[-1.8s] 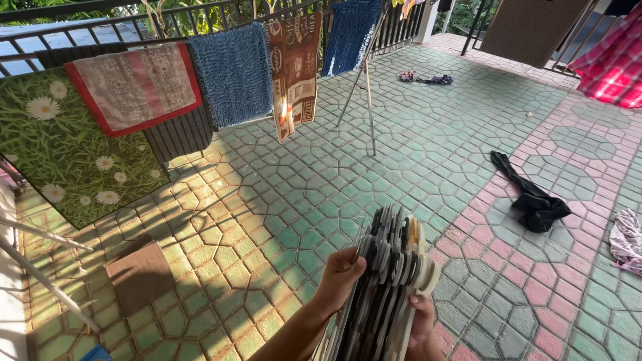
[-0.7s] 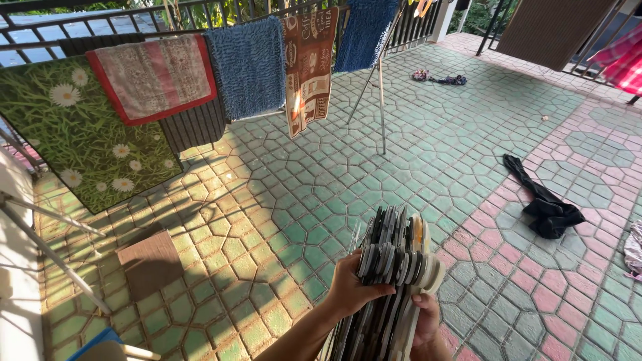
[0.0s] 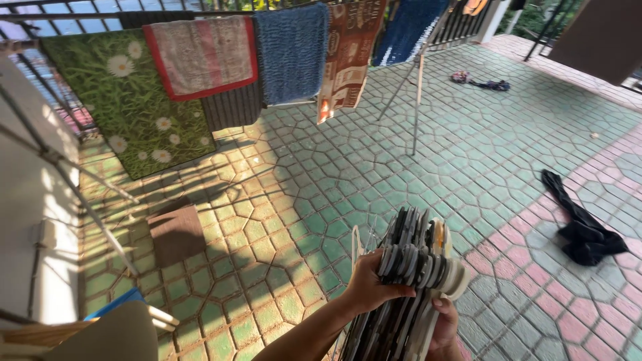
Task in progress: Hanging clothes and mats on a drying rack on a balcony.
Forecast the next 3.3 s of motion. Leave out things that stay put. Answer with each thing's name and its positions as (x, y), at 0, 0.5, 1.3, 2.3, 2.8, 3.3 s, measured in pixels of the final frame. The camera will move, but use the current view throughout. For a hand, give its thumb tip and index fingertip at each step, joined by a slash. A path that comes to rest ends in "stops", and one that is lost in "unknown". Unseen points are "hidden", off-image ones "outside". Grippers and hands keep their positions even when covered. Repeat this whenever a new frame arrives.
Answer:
large bundle of mixed plastic hangers: (403, 286) (377, 270) (304, 293) (207, 280) (165, 208) (145, 186)
white plastic hanger: (355, 251) (326, 248) (253, 286) (100, 271) (30, 191) (11, 157)
left hand: (415, 295)/(407, 265) (373, 281)/(373, 263) (226, 290)/(253, 297) (65, 249)/(80, 268) outside outside
right hand: (436, 299)/(420, 279) (415, 281)/(398, 255) (345, 295)/(327, 270) (231, 279)/(192, 265) (190, 203)/(156, 204) (167, 176)/(126, 186)

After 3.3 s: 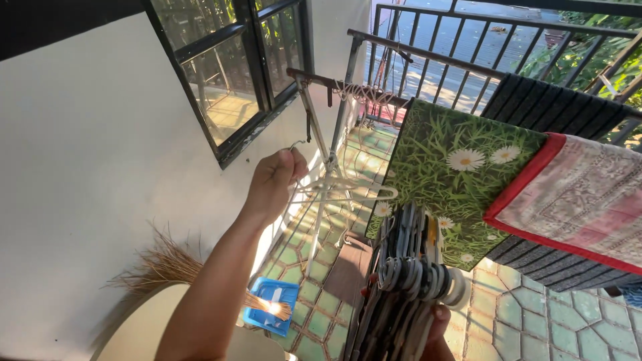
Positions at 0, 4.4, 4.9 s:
white plastic hanger: (336, 191) (323, 126) (322, 126)
left hand: (284, 150)/(293, 178) (324, 85)/(323, 83) (323, 76)/(321, 76)

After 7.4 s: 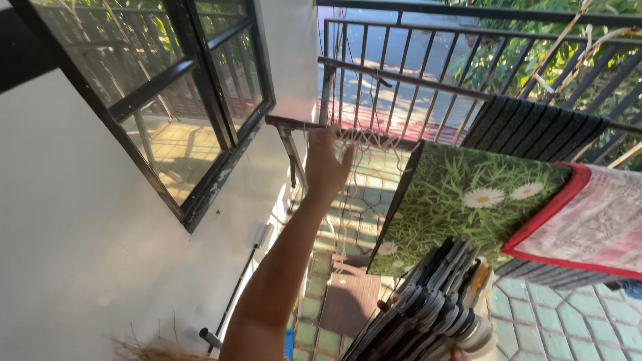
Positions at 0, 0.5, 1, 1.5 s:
large bundle of mixed plastic hangers: hidden (414, 309) (408, 313) (429, 315)
small bunch of black and grey hangers: hidden hidden (368, 307) (333, 282)
left hand: (353, 153)/(339, 134) (400, 316)/(400, 291) (393, 299)/(396, 291) (350, 239)/(354, 239)

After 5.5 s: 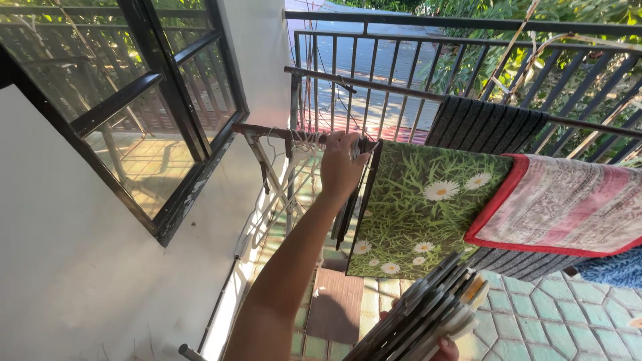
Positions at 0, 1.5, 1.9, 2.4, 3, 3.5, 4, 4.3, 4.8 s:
large bundle of mixed plastic hangers: (426, 313) (388, 325) (377, 329) (376, 330) (393, 321) (414, 307) (421, 303) stops
small bunch of black and grey hangers: (351, 196) (336, 200) stops
bunch of grey plastic hangers: hidden (346, 331) (314, 334) (241, 324) (264, 288) (310, 237) (328, 193) (329, 188) (321, 195)
left hand: (370, 158)/(360, 142) (373, 317)/(370, 302) (330, 306)/(331, 297) (259, 278)/(257, 273) (287, 242)/(284, 240) (336, 186)/(329, 189) (353, 140)/(340, 141) (348, 133)/(334, 141) (336, 139)/(322, 122)
right hand: (444, 336)/(419, 292) (404, 328)/(384, 308) (391, 326)/(360, 301) (385, 327)/(358, 302) (396, 325)/(368, 300) (413, 317)/(389, 294) stops

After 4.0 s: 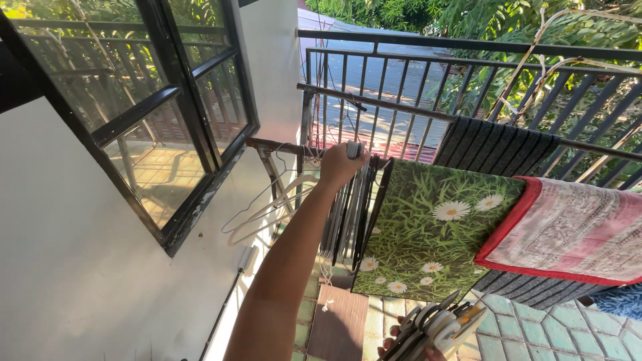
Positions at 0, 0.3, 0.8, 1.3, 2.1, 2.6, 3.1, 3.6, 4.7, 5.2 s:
large bundle of mixed plastic hangers: (433, 329) (435, 327) (438, 331) (437, 334) (381, 331) (308, 354) outside (228, 355) (250, 256) (248, 210)
left hand: (370, 156)/(357, 156) (366, 149)/(351, 156) (353, 154)/(341, 137) (358, 160)/(341, 141) (378, 310)/(375, 280) (324, 317)/(331, 308) (288, 327)/(284, 323) (239, 298)/(235, 292) (284, 196)/(282, 193) (284, 161)/(283, 162)
right hand: (429, 343)/(402, 315) (430, 342)/(403, 314) (428, 345)/(402, 316) (427, 347)/(401, 320) (395, 315)/(371, 309) (329, 319)/(306, 336) (283, 337)/(272, 345) (279, 302)/(281, 279) (319, 242)/(310, 231) (317, 247)/(309, 234)

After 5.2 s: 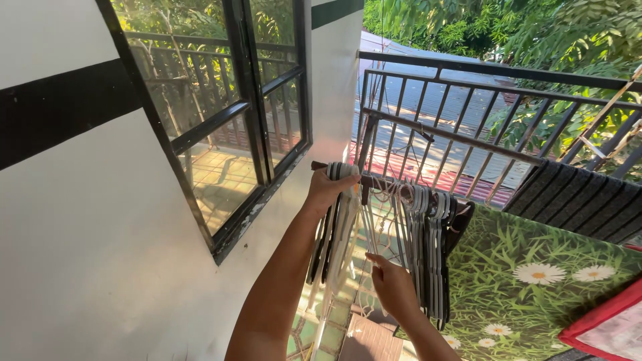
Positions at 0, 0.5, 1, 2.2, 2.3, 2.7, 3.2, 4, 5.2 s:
large bundle of mixed plastic hangers: (334, 226) (340, 213) (340, 214) (340, 215) (343, 215) (335, 212) (335, 212) hidden hidden
left hand: (357, 178)/(354, 177) (366, 167)/(339, 179) (344, 162)/(345, 175) (345, 165)/(343, 161) (345, 168)/(340, 164) (344, 194)/(341, 193) (344, 257)/(319, 235) outside outside
right hand: (376, 268)/(369, 253) (372, 269)/(368, 253) (371, 269)/(368, 253) (367, 272)/(367, 257) (368, 271)/(367, 257) (368, 273)/(368, 257) (350, 313)/(349, 275) outside outside

